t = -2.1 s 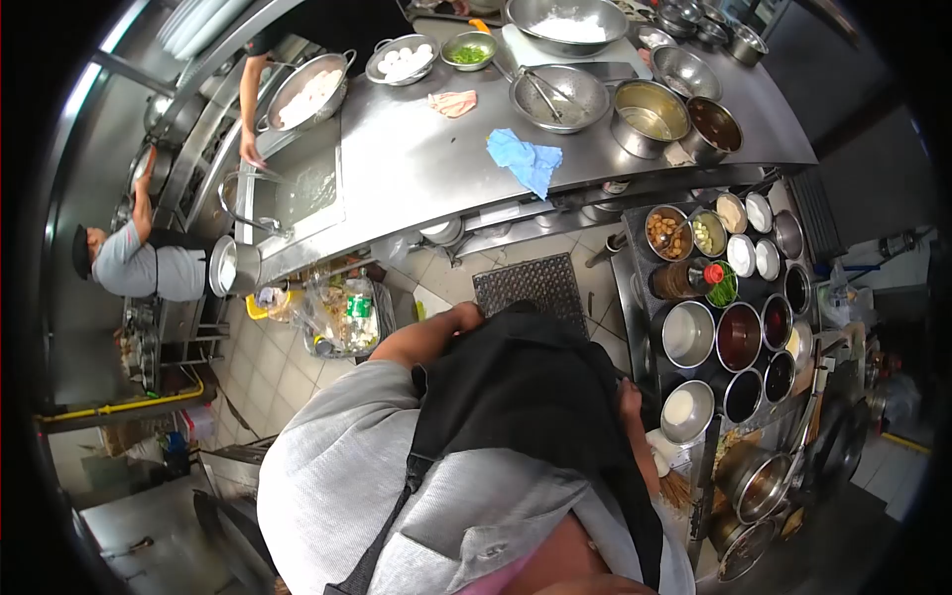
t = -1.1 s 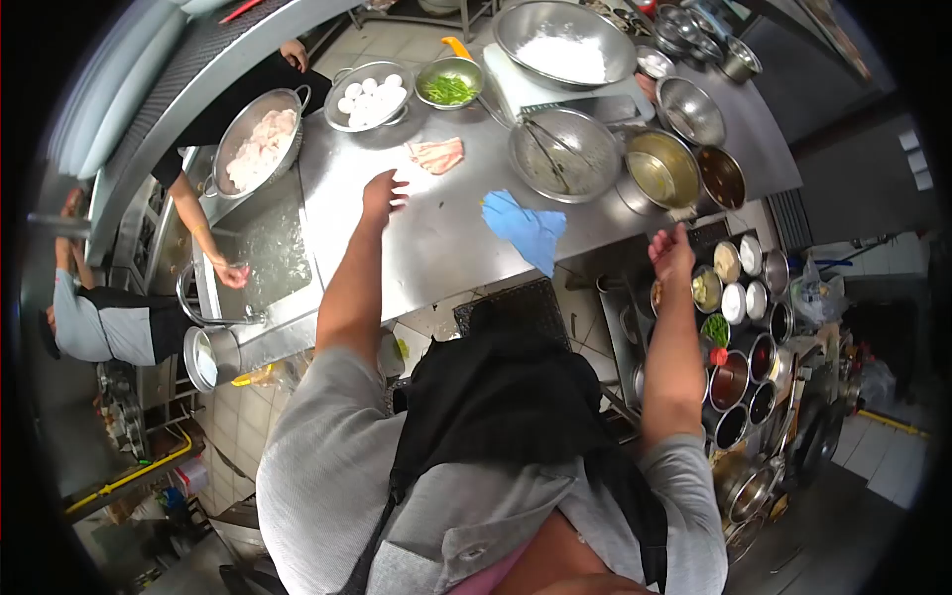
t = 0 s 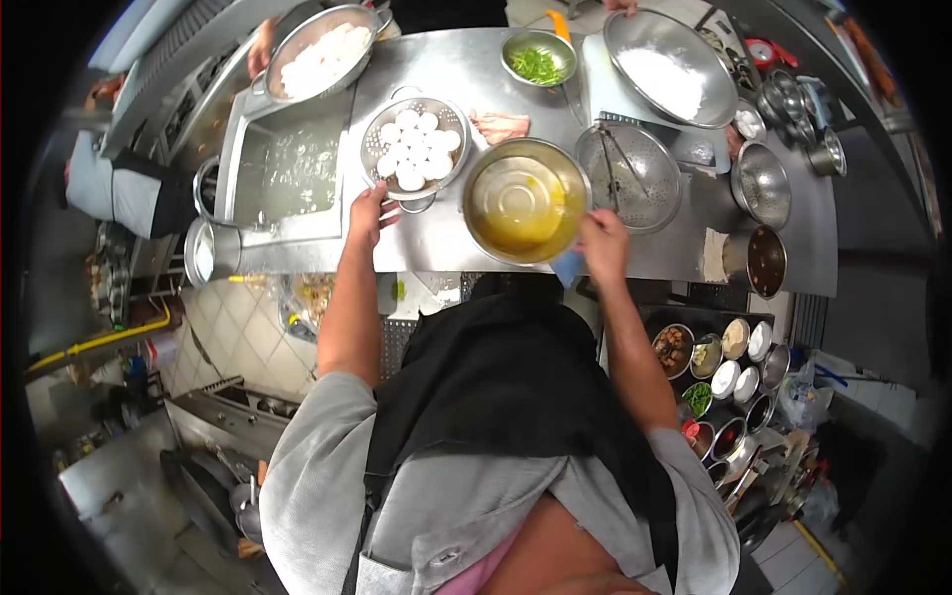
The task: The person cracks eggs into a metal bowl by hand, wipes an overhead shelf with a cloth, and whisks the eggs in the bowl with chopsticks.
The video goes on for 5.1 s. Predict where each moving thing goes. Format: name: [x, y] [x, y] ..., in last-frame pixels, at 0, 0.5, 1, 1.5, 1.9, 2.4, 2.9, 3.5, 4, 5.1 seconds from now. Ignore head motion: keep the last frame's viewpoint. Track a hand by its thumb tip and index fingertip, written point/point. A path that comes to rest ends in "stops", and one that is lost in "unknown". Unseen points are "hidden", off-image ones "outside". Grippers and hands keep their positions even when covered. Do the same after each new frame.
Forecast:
deep metal mixing bowl: [525, 201] [491, 199] stops
white egg: hidden hidden hidden [477, 141] [473, 196] [501, 196] [482, 196] [479, 195] [478, 193] [401, 187]
white egg: hidden hidden hidden [403, 161] [460, 206] [464, 205] [456, 200] [457, 199] [460, 197] [382, 193]
left hand: [382, 182]/[385, 188] [365, 163]/[370, 173] [409, 171]/[405, 162] [409, 171]/[405, 156] [466, 221]/[467, 193] [470, 219]/[474, 192] [472, 207]/[479, 190] [470, 209]/[476, 186] [471, 207]/[477, 183] [397, 208]/[401, 174]
right hand: [584, 216]/[582, 222] [542, 214]/[545, 218] [431, 151]/[429, 142] [473, 144]/[471, 127] [466, 215]/[481, 182] [510, 192]/[505, 188] [481, 200]/[488, 186] [480, 205]/[485, 182] [482, 202]/[485, 179] [403, 199]/[411, 158]

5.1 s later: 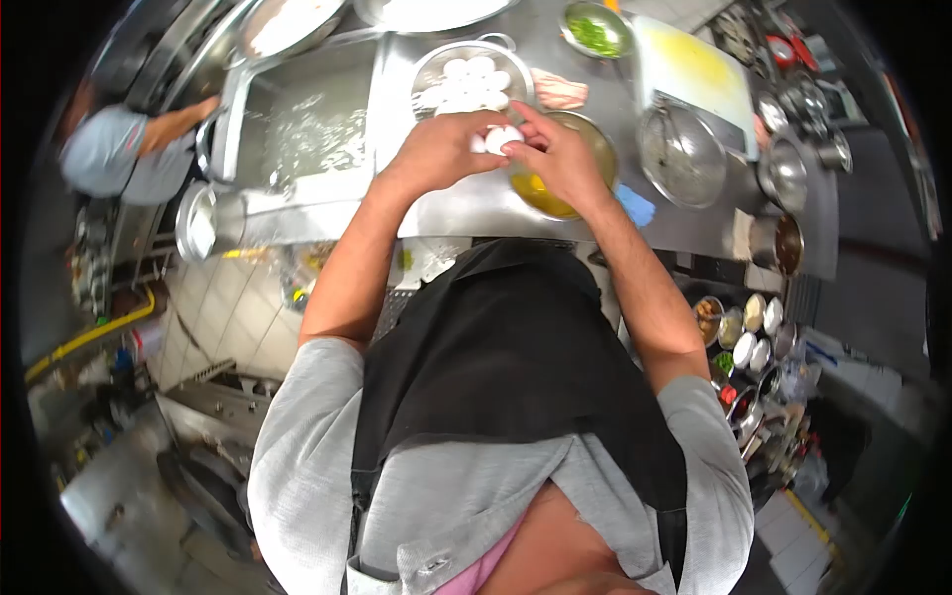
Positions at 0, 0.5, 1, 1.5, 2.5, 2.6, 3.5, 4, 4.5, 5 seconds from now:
white egg: [503, 140] [277, 275] hidden hidden hidden hidden hidden hidden hidden hidden
white egg: [479, 144] [270, 290] [299, 225] [508, 155] [560, 150] [559, 151] [549, 147] [326, 244] [329, 217] [571, 159]
white egg: hidden hidden [443, 128] [547, 133] [587, 152] [586, 153] [570, 141] hidden hidden hidden
white egg: hidden hidden hidden hidden hidden hidden hidden hidden [459, 116] [618, 143]
left hand: [498, 163]/[504, 125] [289, 282]/[267, 272] [307, 223]/[302, 207] [514, 175]/[510, 142] [576, 162]/[578, 141] [575, 163]/[576, 142] [565, 160]/[571, 127] [339, 244]/[327, 235] [342, 212]/[328, 205] [578, 179]/[584, 146]
right hand: [505, 153]/[512, 110] [450, 132]/[446, 115] [450, 132]/[437, 121] [539, 150]/[549, 117] [585, 157]/[587, 144] [583, 161]/[587, 143] [570, 153]/[578, 113] [464, 132]/[464, 124] [466, 124]/[467, 110] [608, 163]/[629, 130]

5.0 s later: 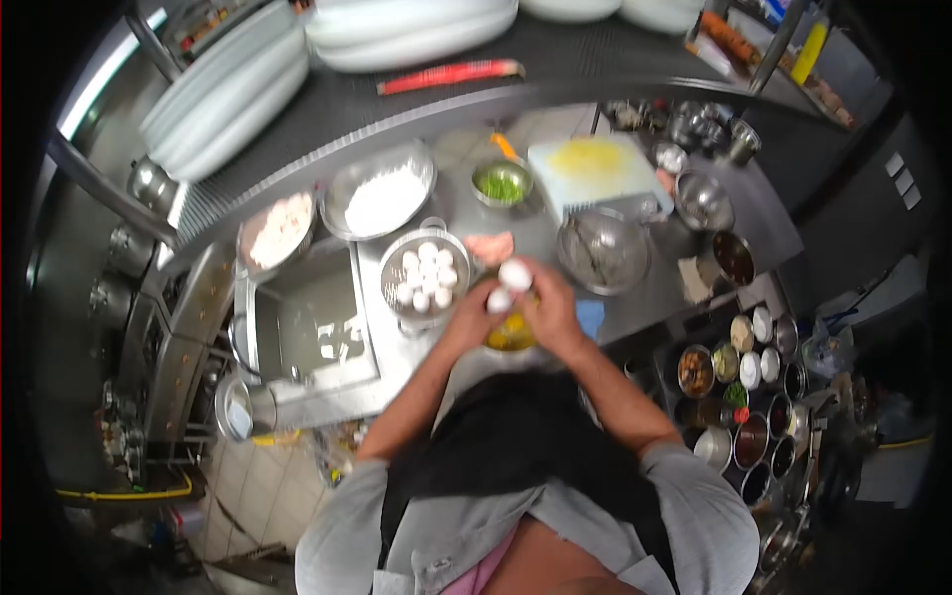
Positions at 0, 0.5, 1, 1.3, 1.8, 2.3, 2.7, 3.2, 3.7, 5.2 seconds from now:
white egg: [498, 300] [507, 299] [504, 296] [504, 295] [503, 280] [348, 403] hidden hidden hidden hidden
white egg: [515, 275] [541, 297] [523, 300] [521, 298] [524, 283] [525, 289] [519, 294] [547, 294] [518, 293] [528, 299]
left hand: [508, 313]/[505, 287] [514, 315]/[513, 285] [503, 306]/[506, 285] [500, 305]/[506, 285] [497, 292]/[505, 269] [361, 403]/[351, 385] [382, 331]/[379, 320] [418, 290]/[413, 273] [515, 315]/[512, 293] [507, 309]/[506, 294]
right hand: [515, 293]/[518, 263] [535, 290]/[531, 281] [506, 303]/[508, 287] [508, 302]/[509, 286] [511, 286]/[507, 269] [520, 285]/[514, 274] [520, 301]/[519, 282] [544, 305]/[546, 282] [525, 304]/[522, 276] [517, 303]/[514, 287]

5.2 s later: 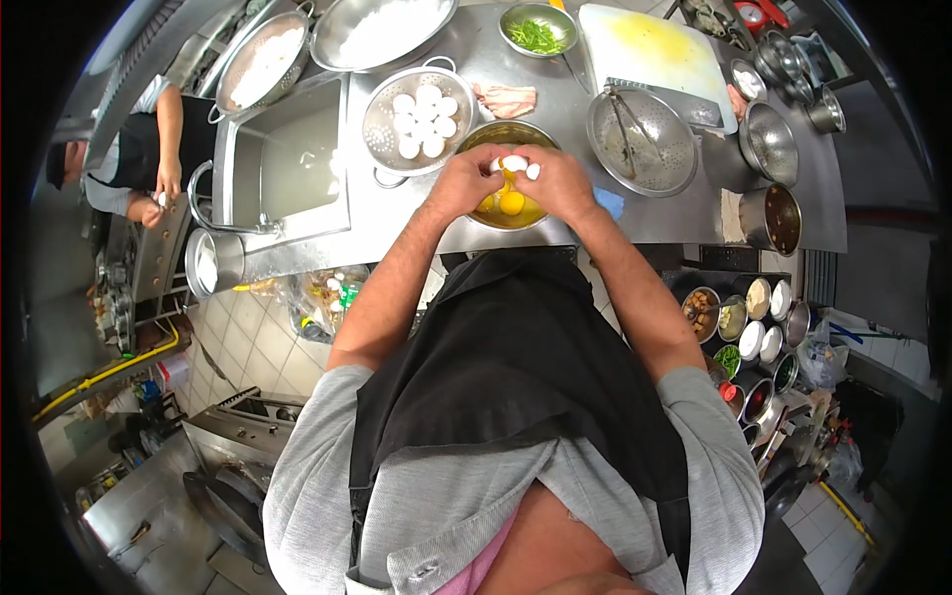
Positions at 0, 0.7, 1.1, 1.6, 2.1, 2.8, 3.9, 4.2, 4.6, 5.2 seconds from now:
white egg: [533, 171] [544, 155] [555, 164] [582, 183] [567, 170] [534, 172] [526, 188] [502, 187] [508, 191] [515, 190]
white egg: [512, 164] [331, 237] hidden hidden hidden hidden hidden hidden hidden hidden
white egg: hidden hidden hidden hidden [429, 114] [474, 192] [441, 201] [426, 207] [432, 206] [440, 206]
left hand: [502, 177]/[506, 158] [344, 243]/[329, 221] [375, 173]/[367, 155] [453, 143]/[427, 118] [443, 127]/[428, 111] [490, 204]/[480, 182] [451, 214]/[448, 190] [436, 218]/[434, 197] [440, 218]/[438, 195] [448, 218]/[448, 194]
right hand: [517, 172]/[518, 152] [539, 157]/[536, 136] [556, 171]/[553, 151] [581, 189]/[582, 171] [562, 178]/[563, 156] [531, 187]/[534, 158] [520, 198]/[531, 176] [499, 195]/[511, 172] [502, 198]/[516, 175] [510, 201]/[522, 178]

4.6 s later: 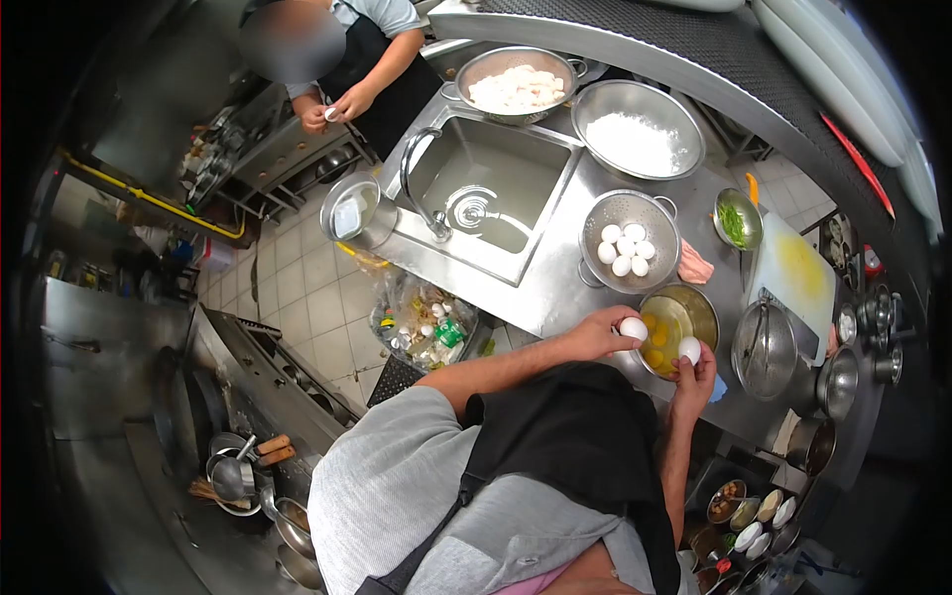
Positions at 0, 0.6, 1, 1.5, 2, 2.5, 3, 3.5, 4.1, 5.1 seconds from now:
white egg: [689, 351] [694, 353] [695, 358] [698, 357] [721, 337] [705, 357] [703, 343] [703, 345] [654, 324] [729, 341]
white egg: [634, 329] [638, 333] [640, 335] [646, 339] [687, 327] [693, 331] [694, 327] [694, 327] [636, 305] hidden
white egg: hidden hidden hidden hidden hidden hidden [678, 320] [679, 317] [617, 299] [678, 320]
left hand: [638, 343]/[639, 322] [643, 347]/[645, 326] [644, 350]/[647, 330] [648, 354]/[652, 334] [686, 343]/[692, 319] [691, 348]/[702, 324] [688, 335]/[697, 320] [683, 331]/[699, 318] [636, 317]/[641, 297] [679, 336]/[682, 311]
right hand: [684, 355]/[697, 342] [689, 360]/[701, 347] [689, 363]/[702, 350] [691, 363]/[706, 348] [714, 345]/[738, 330] [711, 341]/[704, 333] [691, 335]/[700, 323] [694, 339]/[704, 323] [651, 311]/[652, 292] [719, 349]/[738, 334]

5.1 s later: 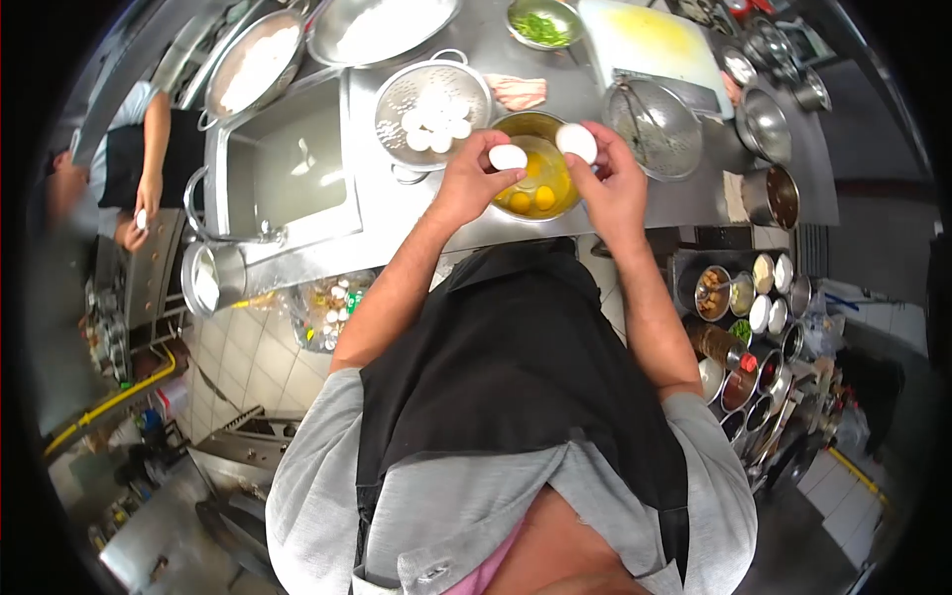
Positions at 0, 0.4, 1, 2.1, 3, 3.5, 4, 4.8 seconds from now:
white egg: [576, 143] [573, 140] [562, 163] [575, 159] [599, 180] [576, 155] [534, 153] [546, 172]
white egg: [507, 158] [526, 155] [537, 156] [283, 280] hidden hidden hidden hidden
white egg: hidden hidden hidden hidden hidden [467, 155] [515, 163] [523, 160]
left hand: [519, 172]/[506, 145] [543, 170]/[527, 142] [538, 169]/[539, 146] [299, 279]/[275, 265] [430, 119]/[426, 102] [473, 120]/[478, 117] [530, 176]/[523, 150] [518, 175]/[525, 153]
right hand: [567, 160]/[583, 130] [566, 156]/[577, 132] [541, 164]/[546, 147] [556, 149]/[560, 130] [596, 189]/[596, 162] [575, 171]/[577, 139] [536, 168]/[547, 134] [524, 170]/[529, 152]

